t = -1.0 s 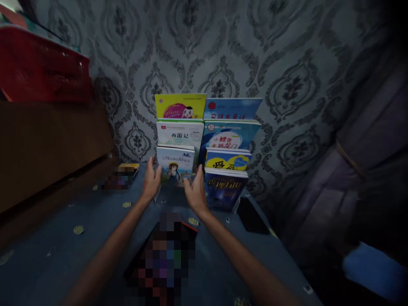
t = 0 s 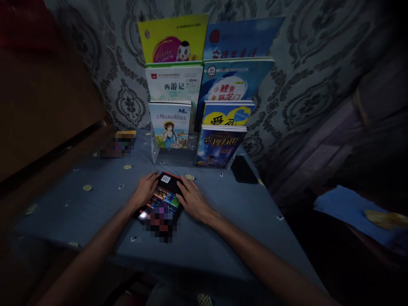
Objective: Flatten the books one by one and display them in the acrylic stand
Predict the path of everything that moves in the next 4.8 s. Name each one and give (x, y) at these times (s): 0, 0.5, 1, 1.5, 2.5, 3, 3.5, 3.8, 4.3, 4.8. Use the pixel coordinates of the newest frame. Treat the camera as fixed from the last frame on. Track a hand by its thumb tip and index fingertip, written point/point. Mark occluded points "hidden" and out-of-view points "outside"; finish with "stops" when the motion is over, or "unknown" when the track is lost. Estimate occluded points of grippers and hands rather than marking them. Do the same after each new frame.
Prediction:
black paperback with red title band and sunset photos: (161, 204) (162, 203) (162, 203) (162, 204) (169, 221) (169, 225) (168, 218) (159, 189) (180, 198) (176, 202)
left hand: (157, 180)/(161, 176) (157, 181)/(161, 176) (157, 181)/(162, 176) (158, 181)/(162, 176) (171, 193)/(178, 188) (173, 198)/(181, 193) (168, 187)/(173, 197) (146, 164)/(161, 181) (164, 176)/(169, 177) (165, 177)/(169, 181)
right hand: (176, 194)/(175, 182) (176, 194)/(174, 183) (174, 202)/(172, 188) (157, 259)/(148, 226) (153, 263)/(144, 241) (153, 256)/(140, 243) (151, 245)/(144, 236) (171, 201)/(160, 194) (196, 171)/(193, 175) (191, 178)/(190, 178)

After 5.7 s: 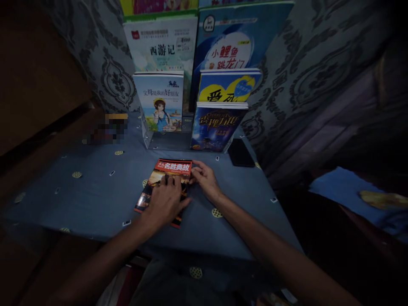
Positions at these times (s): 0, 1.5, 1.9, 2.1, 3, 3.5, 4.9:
left hand: (189, 198)/(181, 184) (159, 175)/(164, 169) (159, 172)/(161, 161) (157, 171)/(161, 162) (157, 170)/(162, 163) (176, 168)/(184, 164) (176, 168)/(185, 164)
right hand: (188, 168)/(189, 162) (186, 171)/(189, 161) (190, 166)/(190, 154) (170, 174)/(162, 165) (185, 174)/(182, 164) (187, 176)/(181, 168) (142, 237)/(134, 221)

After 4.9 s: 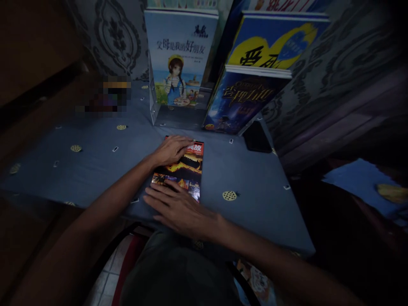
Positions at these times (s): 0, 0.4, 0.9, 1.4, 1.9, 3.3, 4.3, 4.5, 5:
left hand: (186, 148)/(196, 144) (186, 149)/(196, 144) (184, 147)/(191, 143) (165, 148)/(170, 145) (181, 153)/(188, 148) (179, 154)/(187, 147) (176, 155)/(178, 152) (174, 156)/(171, 156) (172, 157)/(170, 156)
right hand: (152, 217)/(143, 201) (171, 215)/(160, 201) (199, 217)/(183, 206) (177, 228)/(166, 203) (146, 216)/(136, 203) (208, 193)/(197, 185) (208, 187)/(198, 181) (214, 175)/(203, 171) (214, 165)/(208, 161)

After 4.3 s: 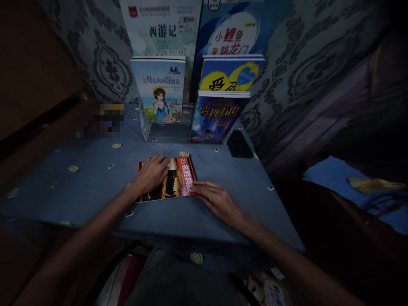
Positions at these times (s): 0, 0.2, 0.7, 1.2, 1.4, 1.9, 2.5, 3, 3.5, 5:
black paperback with red title band and sunset photos: (167, 178) (169, 184) (173, 184) (165, 181) (164, 183) (165, 181) (165, 181) (164, 183) (163, 183) (164, 187)
left hand: (168, 167)/(169, 164) (165, 168)/(163, 168) (164, 169)/(162, 168) (183, 196)/(173, 177) (179, 202)/(175, 182) (174, 197)/(174, 186) (174, 197)/(174, 187) (177, 201)/(173, 190) (176, 199)/(173, 189) (165, 175)/(167, 173)
right hand: (198, 194)/(188, 189) (202, 183)/(192, 180) (202, 174)/(196, 170) (199, 185)/(195, 182) (198, 187)/(194, 184) (201, 183)/(194, 175) (203, 182)/(196, 175) (200, 185)/(195, 187) (198, 188)/(193, 187) (198, 190)/(192, 189)

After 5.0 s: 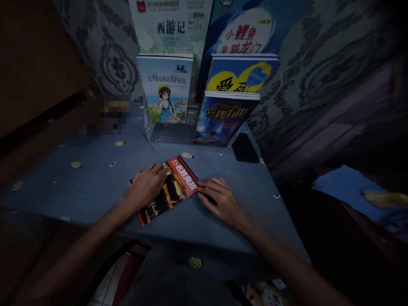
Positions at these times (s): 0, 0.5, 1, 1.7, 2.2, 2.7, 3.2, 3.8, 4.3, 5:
black paperback with red title band and sunset photos: (164, 188) (164, 188) (164, 189) (163, 188) (172, 184) (174, 182) (173, 182) (159, 184) stops
left hand: (166, 176)/(168, 174) (164, 172)/(168, 170) (163, 173)/(168, 169) (164, 173)/(168, 170) (156, 168)/(160, 165) (161, 169)/(163, 167) (160, 170)/(162, 168) (185, 183)/(178, 175) (183, 178)/(178, 176) (182, 177)/(178, 178)
right hand: (199, 193)/(193, 191) (180, 167)/(173, 163) (180, 166)/(173, 161) (182, 195)/(179, 185) (195, 173)/(188, 171) (196, 177)/(184, 171) (200, 211)/(190, 206) (180, 213)/(172, 214) (203, 162)/(198, 154) (196, 172)/(187, 164)

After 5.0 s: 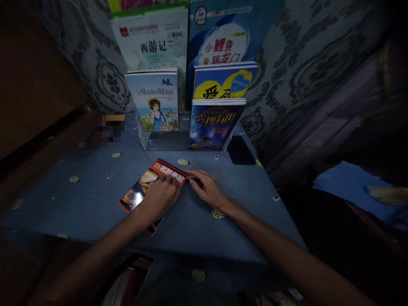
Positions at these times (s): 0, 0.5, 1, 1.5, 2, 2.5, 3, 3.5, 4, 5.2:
black paperback with red title band and sunset photos: (155, 192) (158, 192) (165, 187) (163, 188) (164, 187) (165, 187) (163, 187) (164, 187) (165, 187) (162, 191)
left hand: (178, 186)/(174, 186) (153, 174)/(151, 173) (169, 165)/(169, 166) (169, 164)/(170, 164) (166, 163)/(166, 163) (165, 163)/(166, 162) (165, 163)/(166, 163) (166, 163)/(165, 163) (166, 163)/(166, 163) (169, 168)/(171, 166)
right hand: (190, 180)/(181, 172) (180, 176)/(174, 167) (178, 176)/(171, 167) (194, 211)/(183, 205) (196, 201)/(186, 198) (164, 243)/(151, 231) (196, 215)/(183, 201) (196, 214)/(184, 201) (197, 215)/(186, 204) (191, 211)/(181, 207)

